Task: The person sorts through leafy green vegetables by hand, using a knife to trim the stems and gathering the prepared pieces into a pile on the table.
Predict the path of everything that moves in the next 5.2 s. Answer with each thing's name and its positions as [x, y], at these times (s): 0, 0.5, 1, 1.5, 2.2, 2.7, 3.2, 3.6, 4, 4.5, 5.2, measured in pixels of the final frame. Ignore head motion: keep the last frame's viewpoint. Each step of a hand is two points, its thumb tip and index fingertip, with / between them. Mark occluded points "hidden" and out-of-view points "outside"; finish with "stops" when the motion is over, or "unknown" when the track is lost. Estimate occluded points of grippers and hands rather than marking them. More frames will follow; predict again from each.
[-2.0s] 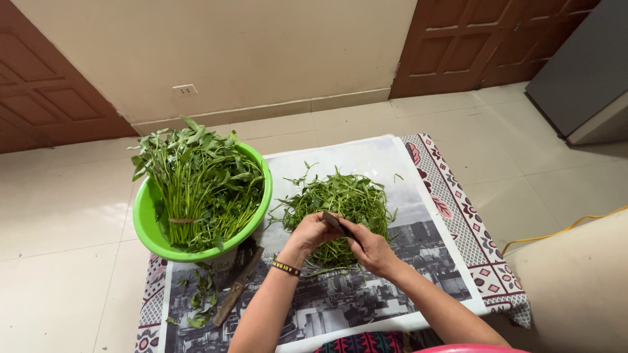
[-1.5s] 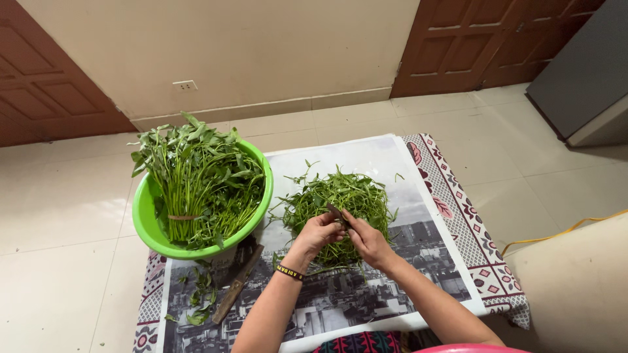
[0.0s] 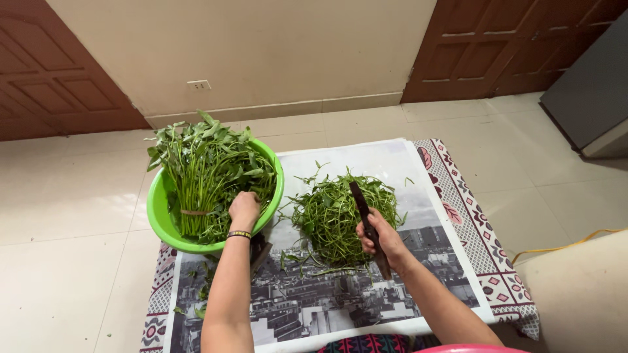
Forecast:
dark-bladed kitchen knife: [369, 227] [342, 228] [353, 225] [353, 223] [365, 228] [349, 224] [366, 215] [380, 224] [377, 224] [364, 230] [358, 221]
leafy green stem: [258, 192] [328, 194] [346, 206] [346, 214] [346, 206] [341, 211] [355, 214] hidden hidden hidden hidden
leafy green stem: hidden hidden hidden hidden hidden hidden hidden hidden [250, 200] [337, 203] [347, 203]
left hand: [253, 202]/[257, 198] [324, 195]/[327, 194] [345, 203]/[349, 206] [347, 221]/[349, 216] [342, 213]/[343, 211] [341, 218]/[344, 215] [354, 228]/[351, 204] [240, 207]/[238, 208] [247, 204]/[247, 207] [336, 212]/[339, 209] [344, 204]/[345, 204]
right hand: [370, 215]/[359, 210] [350, 239]/[343, 212] [359, 236]/[354, 210] [357, 231]/[352, 207] [365, 216]/[361, 202] [350, 227]/[346, 206] [367, 209]/[364, 195] [380, 212]/[382, 196] [378, 212]/[375, 196] [363, 214]/[359, 234] [364, 229]/[359, 205]

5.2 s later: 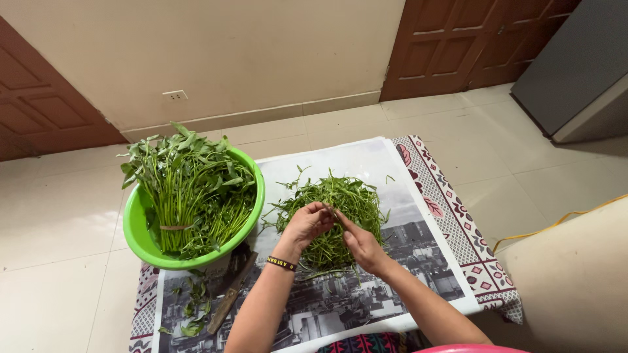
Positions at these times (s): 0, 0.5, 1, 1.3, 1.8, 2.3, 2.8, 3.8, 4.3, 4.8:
dark-bladed kitchen knife: [341, 225] [338, 225] [340, 226] [337, 228] [339, 227] [348, 222] [366, 217] [358, 221] stops
leafy green stem: hidden hidden hidden hidden hidden hidden hidden [263, 197] [290, 203] hidden
left hand: [326, 208]/[327, 208] [327, 210]/[332, 210] [332, 216]/[336, 213] [327, 208]/[333, 209] [331, 216]/[336, 213] [336, 225]/[341, 206] [220, 216]/[221, 220] [267, 197]/[267, 198] [287, 208]/[288, 212] [250, 207]/[247, 213]
right hand: [346, 232]/[340, 208] [346, 235]/[337, 211] [345, 235]/[337, 210] [345, 238]/[336, 214] [344, 235]/[337, 211] [346, 216]/[342, 197] [362, 201]/[354, 217] [358, 207]/[347, 207] [355, 210]/[342, 204] [355, 210]/[342, 204]

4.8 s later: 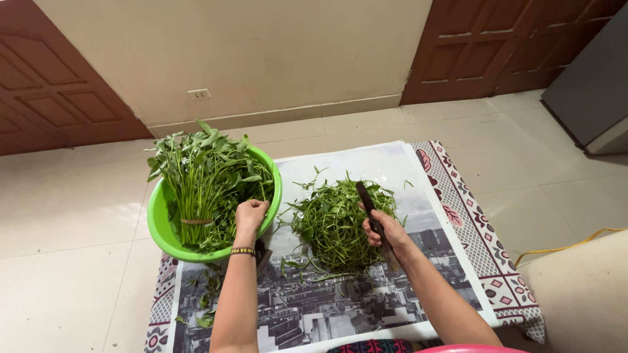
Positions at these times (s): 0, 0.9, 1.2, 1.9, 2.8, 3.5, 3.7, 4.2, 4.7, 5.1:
dark-bladed kitchen knife: [375, 222] [352, 223] [353, 220] [363, 218] [358, 221] [376, 211] [375, 213] [372, 217] [345, 221] [347, 220]
leafy green stem: [264, 194] [343, 194] [348, 196] [354, 211] [349, 209] hidden hidden hidden hidden hidden
leafy green stem: hidden hidden hidden hidden hidden hidden hidden [270, 198] [341, 211] [343, 215]
left hand: [269, 203]/[266, 209] [343, 201]/[347, 203] [344, 210]/[350, 209] [350, 229]/[353, 203] [347, 212]/[351, 207] [259, 204]/[260, 207] [245, 212]/[246, 213] [274, 197]/[274, 197] [336, 199]/[339, 201] [336, 207]/[341, 205]
right hand: [373, 211]/[360, 205] [359, 234]/[351, 207] [359, 230]/[354, 205] [361, 212]/[356, 194] [359, 221]/[354, 201] [374, 201]/[370, 190] [374, 202]/[370, 190] [372, 209]/[367, 193] [353, 231]/[345, 206] [354, 229]/[347, 204]

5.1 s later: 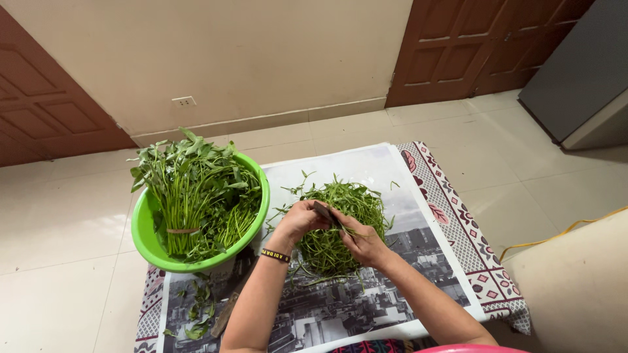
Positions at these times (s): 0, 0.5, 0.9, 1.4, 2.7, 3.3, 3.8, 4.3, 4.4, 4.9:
dark-bladed kitchen knife: [336, 223] [339, 220] [349, 215] [360, 218] [334, 220] [345, 219] [350, 217] [361, 217] [359, 217] [342, 224]
leafy green stem: hidden hidden hidden hidden [332, 201] [336, 216] [338, 212] hidden hidden hidden
left hand: [324, 211]/[329, 209] [330, 211]/[334, 208] [337, 218]/[340, 204] [229, 222]/[229, 224] [327, 198]/[329, 201] [331, 226]/[334, 207] [332, 226]/[336, 204] [228, 228]/[228, 230] [226, 227]/[225, 229] [291, 202]/[292, 201]
right hand: [343, 232]/[334, 207] [343, 228]/[337, 203] [344, 216]/[339, 197] [360, 208]/[356, 195] [344, 230]/[333, 205] [343, 222]/[339, 202] [350, 210]/[344, 201] [359, 207]/[357, 200] [358, 209]/[355, 201] [334, 223]/[330, 199]

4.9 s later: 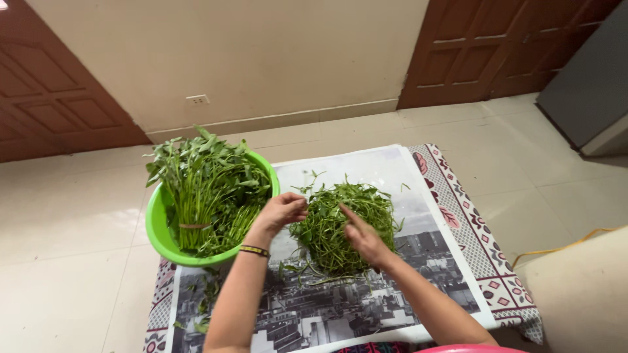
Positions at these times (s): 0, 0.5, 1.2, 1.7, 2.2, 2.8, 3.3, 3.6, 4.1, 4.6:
dark-bladed kitchen knife: [352, 226] [348, 220] [349, 220] [356, 217] [370, 221] [368, 220] [357, 223] [375, 215] [348, 229] [348, 228]
leafy green stem: [306, 200] [342, 204] [342, 210] [348, 210] hidden hidden hidden hidden hidden hidden
leafy green stem: hidden hidden hidden hidden hidden [253, 202] [335, 195] [357, 203] [343, 201] [346, 214]
left hand: [302, 201]/[303, 201] [339, 200]/[341, 203] [338, 209]/[344, 206] [343, 218]/[349, 206] [246, 211]/[246, 212] [252, 208]/[250, 207] [326, 207]/[331, 210] [343, 230]/[345, 228] [336, 205]/[338, 204] [340, 214]/[343, 215]
right hand: [344, 224]/[341, 200] [355, 231]/[348, 204] [353, 229]/[347, 205] [353, 217]/[352, 195] [368, 211]/[368, 201] [366, 212]/[367, 197] [358, 211]/[340, 205] [374, 200]/[363, 203] [355, 241]/[348, 215] [355, 241]/[347, 214]

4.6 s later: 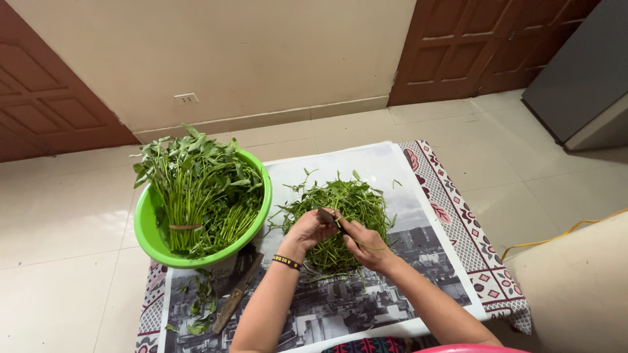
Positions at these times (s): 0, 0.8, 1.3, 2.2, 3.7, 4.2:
dark-bladed kitchen knife: [339, 227] [346, 217] [351, 236] [344, 211] [361, 241] [345, 234]
leafy green stem: hidden hidden hidden hidden [329, 193] [339, 199]
left hand: [331, 212]/[334, 213] [339, 235]/[337, 208] [328, 218]/[329, 217] [346, 236]/[340, 206] [330, 214]/[332, 212] [338, 211]/[341, 213]
right hand: [347, 239]/[338, 212] [346, 217]/[341, 202] [352, 225]/[348, 213] [346, 214]/[339, 207] [363, 232]/[353, 215] [357, 249]/[347, 222]

